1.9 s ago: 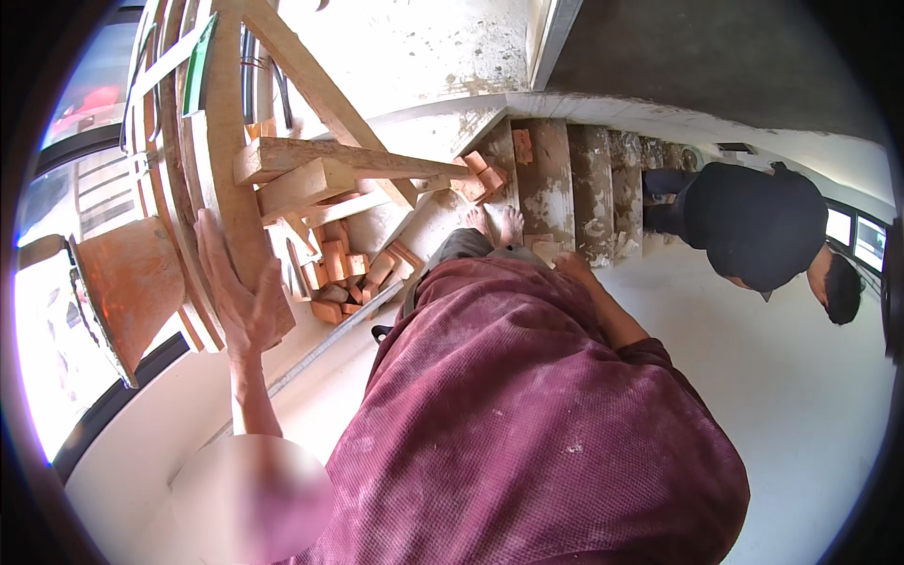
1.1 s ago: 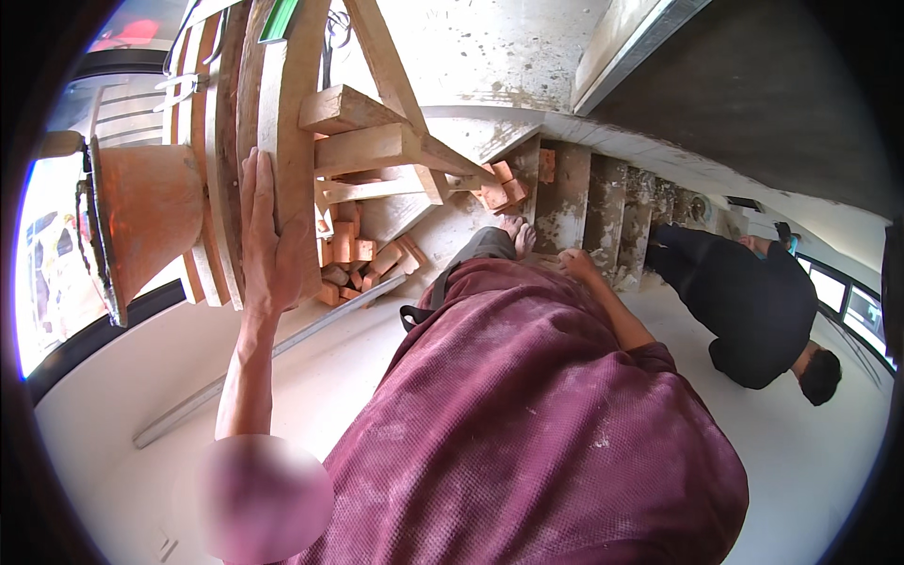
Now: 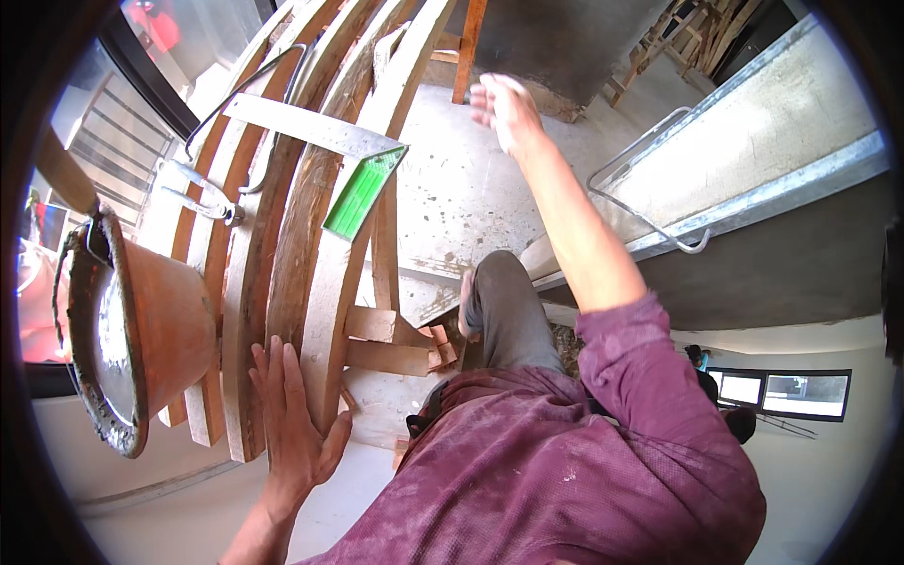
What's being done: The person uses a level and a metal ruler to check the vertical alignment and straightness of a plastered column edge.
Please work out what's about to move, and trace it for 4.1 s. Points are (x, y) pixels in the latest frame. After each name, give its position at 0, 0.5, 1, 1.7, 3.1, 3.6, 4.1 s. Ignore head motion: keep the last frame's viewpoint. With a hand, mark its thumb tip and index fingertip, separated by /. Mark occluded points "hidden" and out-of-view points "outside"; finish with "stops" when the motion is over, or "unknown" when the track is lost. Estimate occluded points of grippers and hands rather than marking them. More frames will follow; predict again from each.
V-shaped bent steel rod clamp: (282, 71) (282, 71) (282, 71) (282, 71) (242, 139) (272, 95) (298, 64)
left hand: (339, 415)/(288, 351) (341, 421)/(282, 368) (321, 437)/(285, 396) (329, 448)/(305, 422) (355, 189)/(317, 206) (321, 241)/(286, 266) (298, 225)/(272, 245)
right hand: (486, 78)/(480, 80) (428, 8)/(423, 28) (430, 22)/(434, 26) (420, 42)/(448, 52) (283, 106)/(271, 109) (279, 145)/(271, 151) (284, 64)/(275, 64)

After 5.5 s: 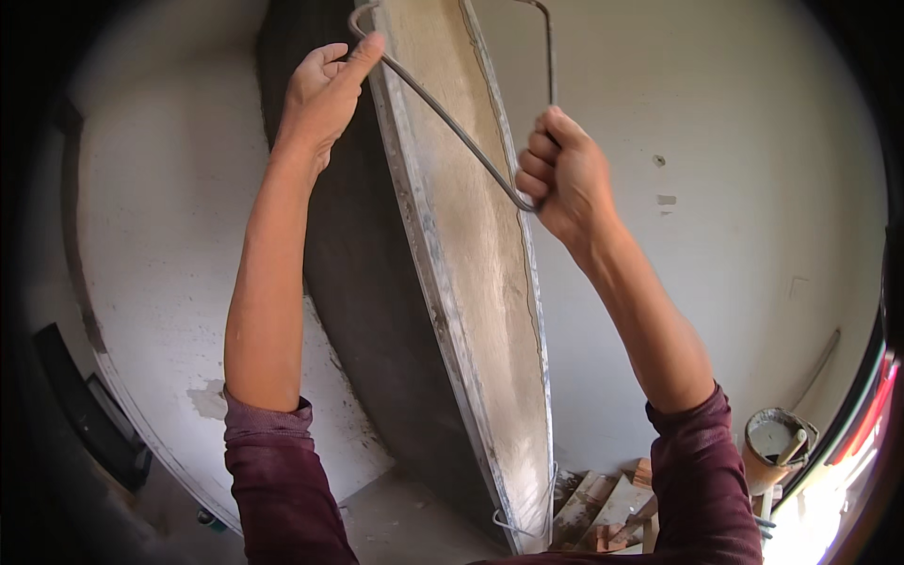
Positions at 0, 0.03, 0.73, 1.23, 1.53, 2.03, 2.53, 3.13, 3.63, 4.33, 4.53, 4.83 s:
V-shaped bent steel rod clamp: (508, 191) (502, 179) (411, 135) (261, 363) (256, 413) (115, 371) (103, 383) (490, 195) (419, 163) (417, 156) (414, 158) (421, 153)
left hand: (377, 49)/(345, 53) (380, 40)/(355, 47) (335, 19)/(334, 28) (166, 203)/(163, 218) (114, 269)/(110, 283) (70, 301)/(67, 298) (49, 328)/(52, 335) (396, 1)/(377, 3) (353, 17)/(336, 19) (337, 12)/(332, 16) (333, 8)/(327, 6) (480, 45)/(493, 31)
right hand: (546, 124)/(550, 145) (536, 111)/(541, 129) (466, 77)/(465, 83) (236, 217)/(267, 249) (192, 355)/(226, 380) (171, 418)/(207, 435) (174, 509)/(198, 505) (521, 9)/(502, 22) (477, 13)/(469, 30) (462, 21)/(455, 36) stops

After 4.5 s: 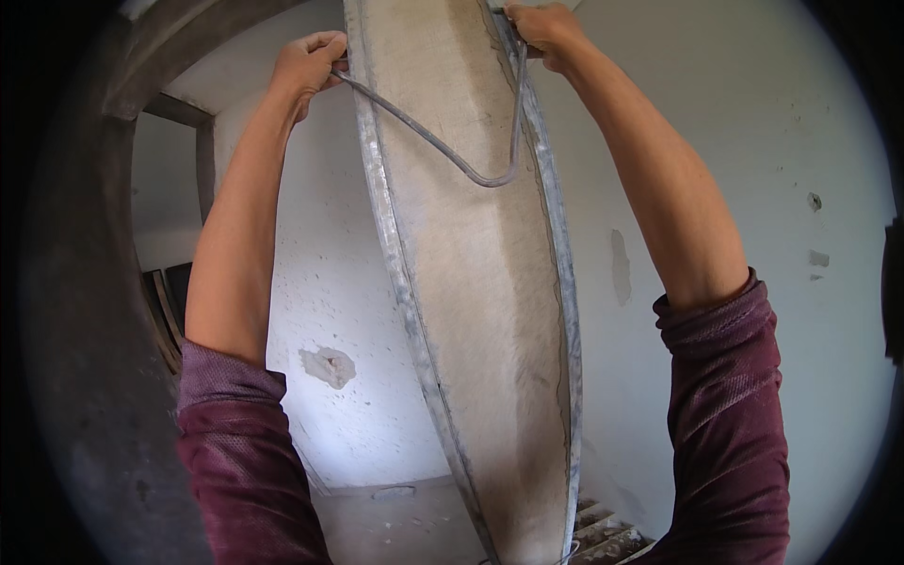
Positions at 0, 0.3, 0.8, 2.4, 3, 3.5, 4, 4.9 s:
metal try square with green handle: hidden hidden hidden hidden outside outside outside (509, 557)
V-shaped bent steel rod clamp: (483, 179) (477, 177) (444, 193) (470, 196) hidden hidden hidden hidden
left hand: (336, 40)/(337, 37) (488, 39)/(501, 15) (503, 67)/(521, 42) outside unknown
right hand: (502, 10)/(510, 30) (499, 13)/(508, 28) (497, 19)/(492, 23) (512, 23)/(504, 22) unknown

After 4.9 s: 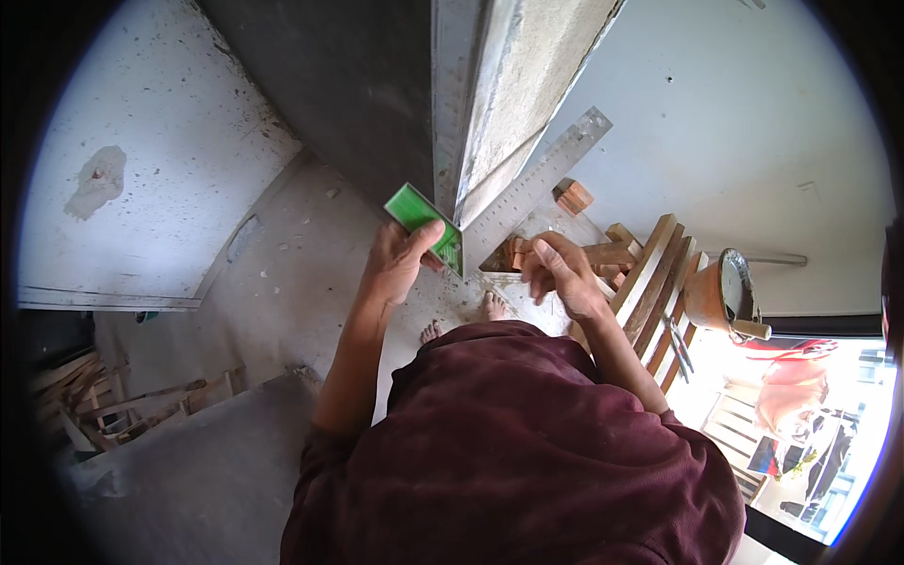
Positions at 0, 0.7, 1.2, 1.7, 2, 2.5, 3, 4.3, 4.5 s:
metal try square with green handle: (497, 219) (482, 204) (478, 211) (494, 232) (474, 309) (448, 306) (434, 290) (361, 177) (356, 198)
left hand: (436, 221)/(442, 227) (412, 198)/(412, 189) (405, 200)/(405, 189) (410, 236)/(404, 221) (400, 276)/(407, 279) (417, 270)/(403, 267) (386, 84)/outside (473, 93)/outside (476, 79)/outside
right hand: (541, 240)/(525, 253) (502, 205)/(491, 227) (494, 203)/(488, 222) (490, 251)/(480, 259) (518, 316)/(492, 317) (509, 358)/(492, 320) (479, 338)/(483, 316) (353, 238)/(355, 251) (353, 255)/(353, 268)

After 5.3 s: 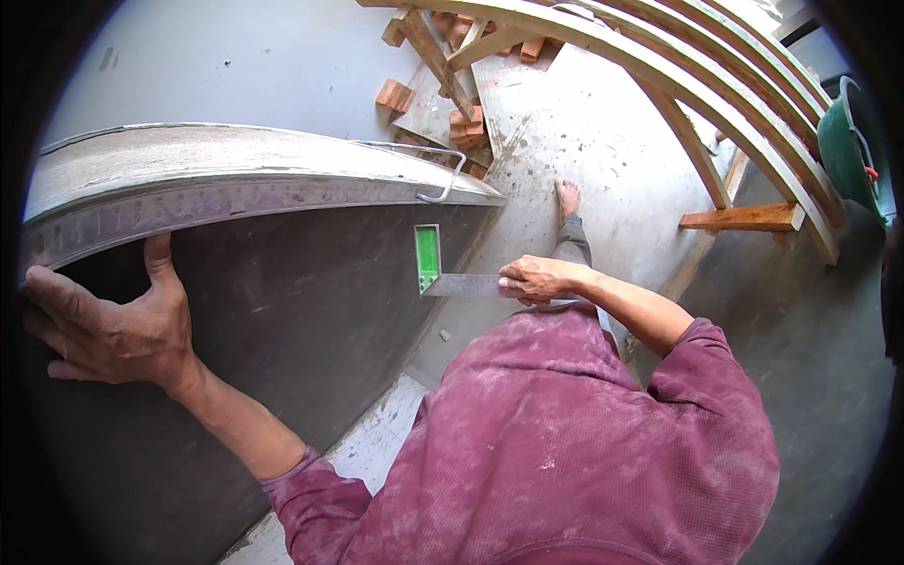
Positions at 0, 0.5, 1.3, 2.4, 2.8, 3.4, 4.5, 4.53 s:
metal try square with green handle: (452, 284) (448, 284) (456, 262) (468, 273) (569, 262) (538, 211) (483, 185) (483, 186)
left hand: (161, 210)/(38, 252) (167, 216)/(39, 248) (149, 211)/(59, 226) (151, 218)/(51, 234) (509, 291)/(492, 231) (538, 248)/(540, 263) (528, 334)/(518, 322) (528, 334)/(518, 322)
right hand: (501, 277)/(516, 288) (496, 292)/(506, 290) (502, 272)/(513, 275) (518, 277)/(522, 276) (617, 238)/(621, 238) (574, 233)/(580, 239) (501, 206)/(502, 205) (500, 206)/(502, 205)

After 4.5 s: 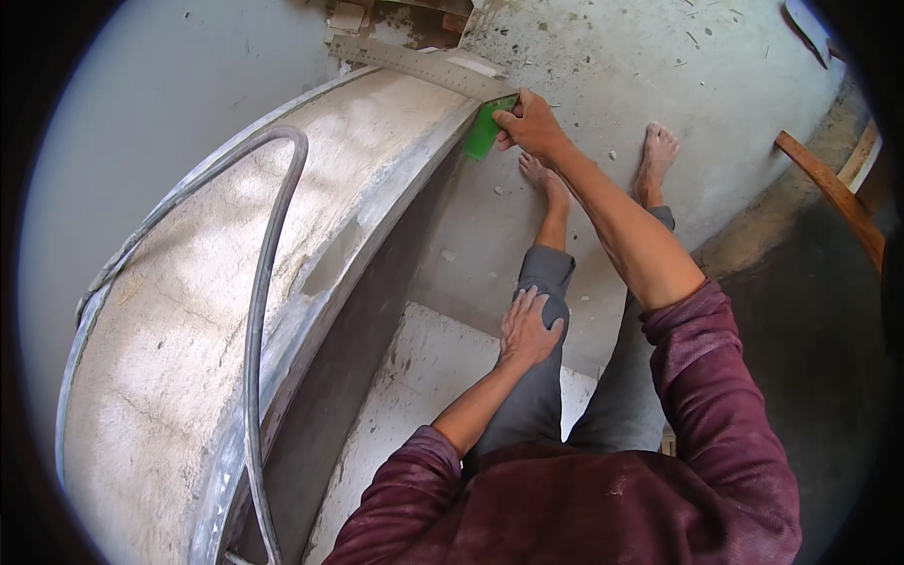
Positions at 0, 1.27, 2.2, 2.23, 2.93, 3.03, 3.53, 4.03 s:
metal try square with green handle: (452, 76) (626, 102) (639, 260) (642, 258) (680, 300) (680, 293) (652, 270) (645, 258)
left hand: (558, 322)/(542, 295) (608, 305)/(560, 239) (663, 328)/(644, 306) (666, 325)/(648, 304) (665, 328)/(649, 307) (666, 327)/(650, 307) (668, 314)/(648, 292) (666, 313)/(642, 290)
right hand: (494, 113)/(497, 106) (654, 155)/(661, 152) (332, 66)/(354, 100) (333, 69)/(357, 103) (324, 75)/(359, 108) (323, 79)/(360, 108) (256, 91)/(295, 124) (157, 202)/(234, 187)

